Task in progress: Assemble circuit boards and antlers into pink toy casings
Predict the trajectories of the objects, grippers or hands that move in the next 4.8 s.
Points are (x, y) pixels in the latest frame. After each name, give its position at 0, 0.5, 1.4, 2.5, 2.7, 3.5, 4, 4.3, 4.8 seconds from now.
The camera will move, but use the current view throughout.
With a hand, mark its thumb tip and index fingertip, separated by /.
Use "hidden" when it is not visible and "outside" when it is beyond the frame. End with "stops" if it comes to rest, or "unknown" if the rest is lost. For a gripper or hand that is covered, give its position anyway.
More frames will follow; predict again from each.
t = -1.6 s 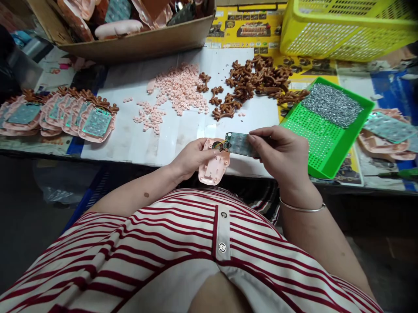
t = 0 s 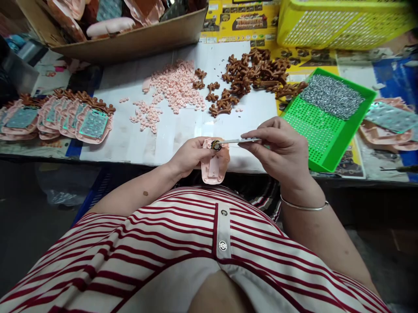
green circuit board with speaker: (239, 141) (234, 140) (222, 156) (217, 157) stops
left hand: (222, 152)/(224, 148) (220, 152)/(220, 149) (216, 153)/(220, 149) (217, 151)/(218, 150) stops
right hand: (239, 143)/(241, 139) (238, 144)/(235, 145) (228, 165)/(223, 162) (219, 169)/(217, 165) (210, 175)/(216, 167) (210, 174)/(212, 138) (210, 178)/(212, 141) (216, 181)/(212, 139) (212, 179)/(210, 140)

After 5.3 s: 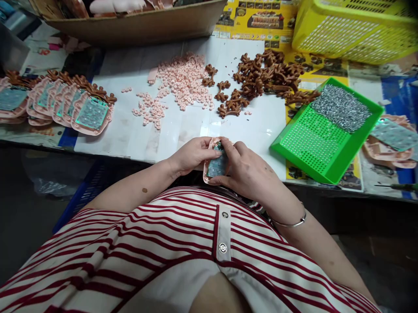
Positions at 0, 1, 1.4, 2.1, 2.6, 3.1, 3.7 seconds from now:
pink toy casing: (213, 162) (218, 157) (221, 158) (220, 155) (220, 155) (221, 152) (221, 151)
green circuit board with speaker: (217, 162) (220, 157) (221, 159) (220, 156) (220, 156) (221, 152) (221, 152)
left hand: (225, 157)/(227, 150) (233, 157)/(234, 143) (237, 161)/(238, 149) (233, 155)/(234, 144) (233, 154)/(233, 141) (234, 151)/(232, 141) (236, 151)/(232, 140)
right hand: (209, 179)/(219, 140) (215, 171)/(228, 135) (226, 159)/(227, 138) (229, 159)/(235, 135) (229, 164)/(230, 152) stops

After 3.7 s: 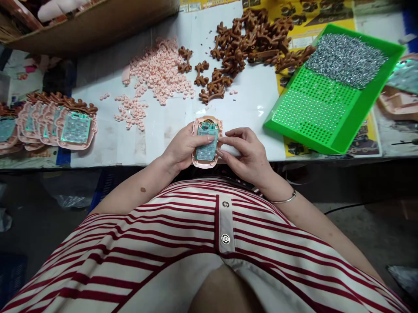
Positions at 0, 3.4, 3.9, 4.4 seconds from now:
pink toy casing: (206, 142) (272, 154) stops
green circuit board with speaker: (206, 143) (273, 156) stops
gray electric screwdriver: (413, 143) outside outside outside
left hand: (220, 139)/(217, 128) (291, 154)/(294, 143) (290, 155)/(292, 144) (289, 155)/(291, 147)

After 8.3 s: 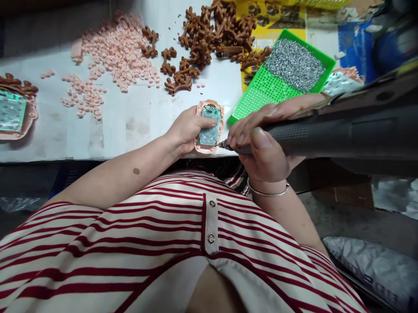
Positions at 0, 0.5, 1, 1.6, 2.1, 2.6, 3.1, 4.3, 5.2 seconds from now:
pink toy casing: (209, 127) (203, 130) (140, 126) (137, 128) (143, 128) (134, 121) (133, 119) (140, 133) (144, 139)
green circuit board with speaker: (209, 128) (203, 131) (140, 127) (137, 128) (143, 129) (133, 123) (133, 121) (140, 135) (144, 140)
gray electric screwdriver: hidden (387, 152) (330, 140) stops
brown plastic antlers: hidden hidden hidden (182, 91) (180, 87) (173, 86) (162, 86) (157, 90) (157, 110)
left hand: (220, 126)/(220, 115) (216, 128)/(217, 117) (147, 120)/(159, 110) (148, 124)/(160, 113) (153, 125)/(164, 112) (146, 118)/(155, 105) (143, 115)/(151, 99) (154, 130)/(166, 116) (159, 140)/(169, 130)

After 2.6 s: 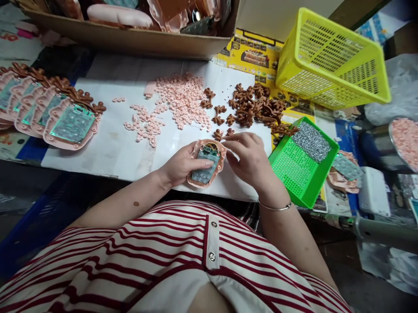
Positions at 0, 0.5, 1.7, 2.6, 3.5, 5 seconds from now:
pink toy casing: (206, 163) (206, 162) (205, 173) (206, 179) (208, 179) hidden
green circuit board with speaker: (206, 165) (207, 166) (206, 178) (207, 182) (209, 181) hidden
brown plastic antlers: (227, 134) (230, 139) (227, 142) (224, 157) (225, 158) hidden
left hand: (218, 164)/(220, 151) (216, 161)/(216, 145) (220, 174)/(223, 160) (220, 182)/(223, 172) (220, 183)/(222, 174) unknown
right hand: (228, 148)/(219, 145) (228, 151)/(223, 150) (232, 160)/(231, 153) (239, 158)/(233, 149) (227, 161)/(224, 154) (237, 165)/(233, 157)

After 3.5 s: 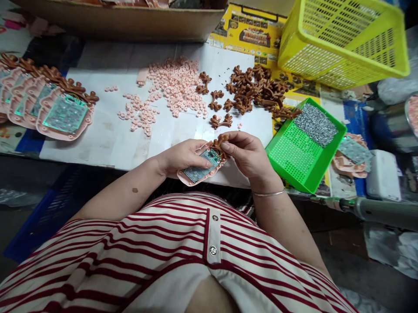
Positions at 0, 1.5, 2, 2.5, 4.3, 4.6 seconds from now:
pink toy casing: (202, 164) hidden outside outside stops
green circuit board with speaker: (202, 165) hidden hidden outside stops
brown plastic antlers: (219, 143) hidden outside outside hidden hidden
right hand: (222, 145)/(220, 140) (233, 149)/(230, 143) (227, 148)/(225, 145) (225, 147)/(221, 147) (224, 145)/(217, 146) (187, 146)/(187, 128)

